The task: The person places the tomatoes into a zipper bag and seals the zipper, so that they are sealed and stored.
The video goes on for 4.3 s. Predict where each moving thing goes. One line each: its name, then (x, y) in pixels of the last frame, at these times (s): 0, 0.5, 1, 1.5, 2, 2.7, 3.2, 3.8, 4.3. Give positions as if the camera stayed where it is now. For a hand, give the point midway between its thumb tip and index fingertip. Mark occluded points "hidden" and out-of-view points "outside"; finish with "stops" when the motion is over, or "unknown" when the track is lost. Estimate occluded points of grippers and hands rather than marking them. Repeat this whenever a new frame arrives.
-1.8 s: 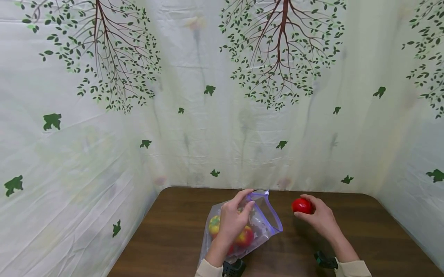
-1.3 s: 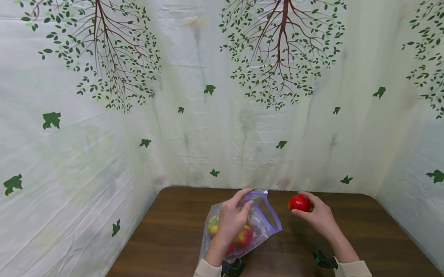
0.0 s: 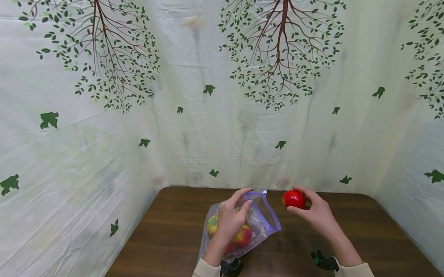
red and yellow tomato: (293, 200) (291, 200) (282, 203) (273, 208) (271, 209) (270, 209) (254, 218) stops
right hand: (284, 197) (281, 197) (272, 200) (265, 204) (264, 205) (261, 204) (259, 205) (262, 205) (271, 201)

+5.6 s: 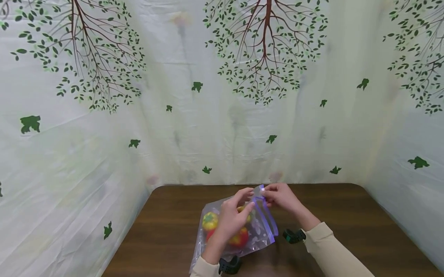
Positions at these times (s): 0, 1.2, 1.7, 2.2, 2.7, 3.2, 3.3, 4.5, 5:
clear zipper bag with purple seal: (236, 227) (238, 227) (239, 226) (239, 224) (240, 221) (241, 222) (241, 222) (245, 225) (246, 225)
left hand: (249, 196) (269, 230) (273, 244) (268, 238) (266, 242) (264, 245) (265, 247) (252, 196) (253, 178)
right hand: (255, 193) (255, 188) (255, 189) (258, 188) (263, 189) stops

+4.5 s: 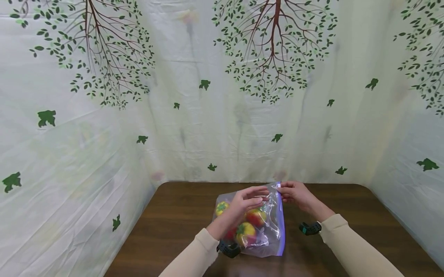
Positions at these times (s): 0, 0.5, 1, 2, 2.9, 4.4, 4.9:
left hand: (258, 193) (258, 177) (261, 180) (265, 182) (263, 183) stops
right hand: (270, 188) (270, 187) (267, 186) (266, 183) (264, 186) (264, 194) (264, 196)

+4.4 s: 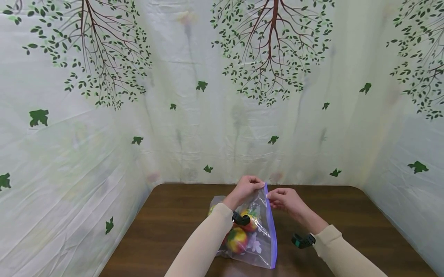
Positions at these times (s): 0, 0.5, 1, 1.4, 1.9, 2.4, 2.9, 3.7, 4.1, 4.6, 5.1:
left hand: (258, 185) (258, 185) (257, 185) (257, 184) (256, 184) (254, 184) (254, 184) (254, 183) (253, 182) (253, 182) (249, 179)
right hand: (261, 195) (261, 198) (261, 202) (261, 204) (262, 209) (262, 214) (263, 219) (268, 231) (269, 240) (272, 246) (276, 245)

